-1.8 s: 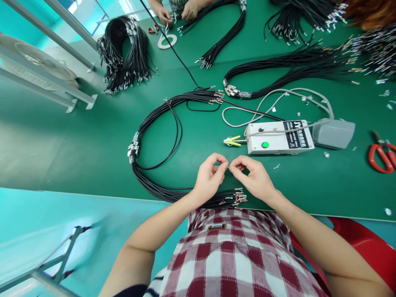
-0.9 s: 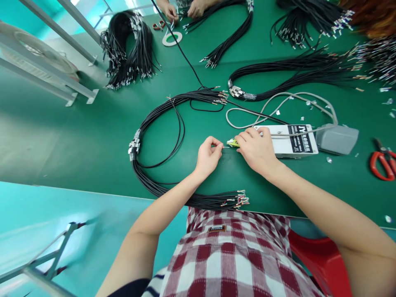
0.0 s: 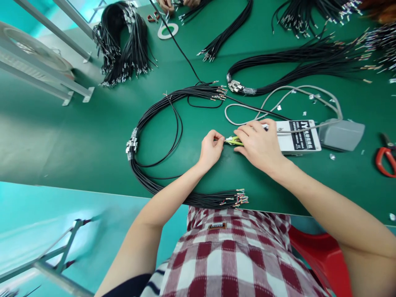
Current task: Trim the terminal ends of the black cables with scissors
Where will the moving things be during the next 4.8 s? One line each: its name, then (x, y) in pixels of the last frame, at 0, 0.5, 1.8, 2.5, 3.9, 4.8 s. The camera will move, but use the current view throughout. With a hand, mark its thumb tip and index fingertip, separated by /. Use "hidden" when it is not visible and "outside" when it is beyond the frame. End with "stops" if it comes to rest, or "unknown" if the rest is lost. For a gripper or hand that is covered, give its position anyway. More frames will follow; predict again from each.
black cable with stripped ends: (218, 141) (219, 141) (177, 133) stops
black cable with stripped ends: hidden hidden (183, 193) (229, 166) (224, 169) (227, 167)
left hand: (224, 137)/(222, 140) (224, 138)/(221, 140) (179, 194)/(184, 194) (239, 171)/(232, 172) (235, 169)/(224, 172) (236, 160)/(232, 162)
right hand: (241, 141)/(240, 137) (276, 158)/(270, 157) (258, 175)/(254, 174) (245, 169)/(243, 166) (228, 163)/(229, 165) (234, 165)/(234, 170)

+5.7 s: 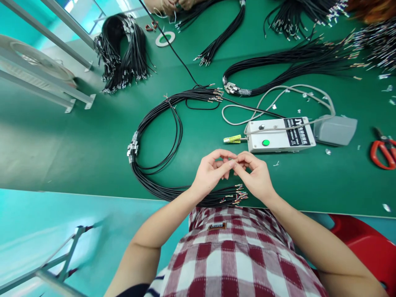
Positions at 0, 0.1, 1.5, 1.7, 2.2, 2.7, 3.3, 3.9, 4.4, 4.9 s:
black cable with stripped ends: (228, 163) (227, 163) (220, 155) (216, 148) (215, 141) (217, 140) (217, 141) (160, 118) (191, 146) (191, 146)
black cable with stripped ends: hidden hidden hidden hidden hidden hidden hidden hidden (213, 190) (220, 173)
left hand: (237, 161)/(235, 158) (235, 158)/(230, 159) (224, 152)/(220, 155) (221, 144)/(216, 147) (220, 138)/(218, 140) (222, 138)/(219, 140) (222, 138)/(220, 140) (161, 108)/(162, 109) (215, 193)/(214, 196) (223, 176)/(220, 178)
right hand: (230, 162)/(232, 167) (231, 162)/(232, 167) (233, 150)/(233, 149) (238, 141)/(236, 140) (238, 135)/(239, 142) (238, 137)/(237, 141) (274, 156)/(270, 156) (255, 174)/(251, 173) (255, 171)/(251, 170) (235, 213)/(228, 211)

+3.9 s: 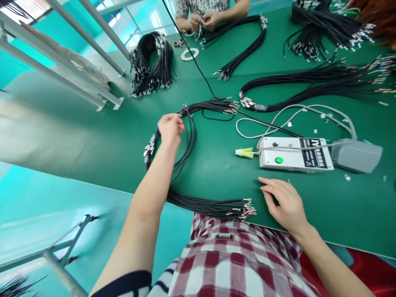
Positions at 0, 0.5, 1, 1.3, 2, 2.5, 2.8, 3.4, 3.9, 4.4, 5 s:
black cable with stripped ends: (178, 125) (205, 154) stops
black cable with stripped ends: hidden (221, 202) (230, 186) (234, 181) (233, 179) (233, 181) (230, 177) (226, 156) (230, 154) (230, 154) (221, 154)
left hand: (181, 118)/(182, 119) (222, 204)/(222, 208) (233, 189)/(230, 190) (241, 183)/(235, 183) (244, 179)/(243, 174) (240, 178)/(236, 180) (239, 173)/(231, 176) (234, 153)/(229, 156) (236, 149)/(233, 151) (236, 150)/(233, 151) (226, 154)/(221, 151)
right hand: (265, 191)/(261, 190) (265, 188)/(262, 186) (242, 229)/(235, 226) (248, 184)/(246, 182) (237, 178)/(239, 181) (240, 181)/(241, 185) (241, 180)/(241, 176) (250, 153)/(249, 153) (251, 150)/(248, 156) (283, 167)/(281, 164) (249, 184)/(245, 179)

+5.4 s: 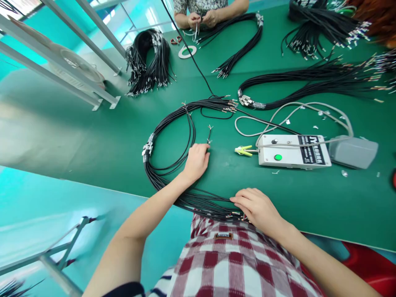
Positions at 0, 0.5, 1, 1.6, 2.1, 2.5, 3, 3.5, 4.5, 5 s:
black cable with stripped ends: (205, 148) (157, 128) (180, 143) stops
black cable with stripped ends: hidden hidden hidden (217, 198) (236, 192) (238, 185) (238, 179) (237, 177) (234, 178) (234, 179)
left hand: (208, 155)/(210, 150) (159, 128)/(160, 119) (216, 192)/(218, 191) (217, 195)/(217, 198) (237, 193)/(237, 194) (242, 188)/(241, 189) (241, 180)/(243, 182) (240, 178)/(242, 182) (240, 177)/(238, 186) (239, 177)/(239, 186)
right hand: (237, 202)/(231, 201) (238, 203)/(232, 203) (242, 205)/(238, 205) (261, 202)/(253, 187) (246, 206)/(245, 189) (241, 209)/(235, 203) (251, 177)/(249, 175) (245, 173)/(245, 173) (245, 172)/(242, 175) (243, 173)/(241, 177)

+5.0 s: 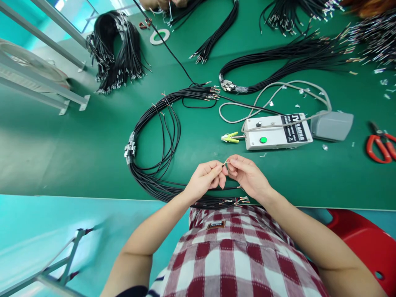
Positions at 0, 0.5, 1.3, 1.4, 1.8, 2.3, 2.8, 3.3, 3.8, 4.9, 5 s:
black cable with stripped ends: (222, 167) (222, 166) (220, 166) (220, 166) (220, 167) (222, 169) (223, 167) (226, 165) (225, 165) (211, 144) (211, 140)
left hand: (226, 164)/(227, 174) (225, 164)/(226, 173) (222, 164)/(224, 174) (222, 164)/(223, 173) (224, 165)/(224, 175) (233, 168)/(231, 165) (224, 162)/(222, 165) (232, 165)/(230, 161) (225, 165)/(229, 168) (218, 141)/(217, 144) (218, 138)/(216, 142)
right hand: (229, 160)/(229, 164) (229, 163)/(229, 168) (222, 164)/(223, 165) (223, 165)/(222, 164) (222, 164)/(223, 165) (226, 168)/(229, 171) (225, 166)/(227, 169) (225, 166)/(228, 169) (228, 164)/(229, 167) (233, 137)/(232, 138) (233, 133)/(234, 140)

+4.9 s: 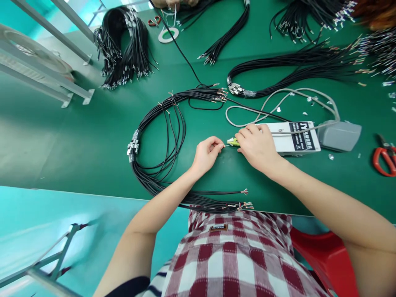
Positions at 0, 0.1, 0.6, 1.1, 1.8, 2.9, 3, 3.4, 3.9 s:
black cable with stripped ends: (219, 147) (219, 143) (221, 140) (221, 140) (202, 134) (176, 136) stops
black cable with stripped ends: (229, 193) (229, 193) (229, 193) (229, 193) (229, 193) (233, 183) (231, 180) (229, 175) (226, 173)
left hand: (224, 144)/(223, 147) (224, 141)/(223, 144) (226, 140)/(226, 142) (225, 140)/(226, 142) (204, 134)/(201, 127) (235, 184)/(234, 184) (234, 182)/(234, 182) (233, 175)/(232, 178) (231, 172)/(229, 176)
right hand: (240, 140)/(239, 141) (240, 137)/(240, 143) (242, 136)/(242, 144) (271, 147)/(267, 143) (262, 170)/(262, 172) (251, 178)/(246, 175) (248, 178)/(243, 176) (240, 175)/(239, 172) (236, 173)/(234, 171)

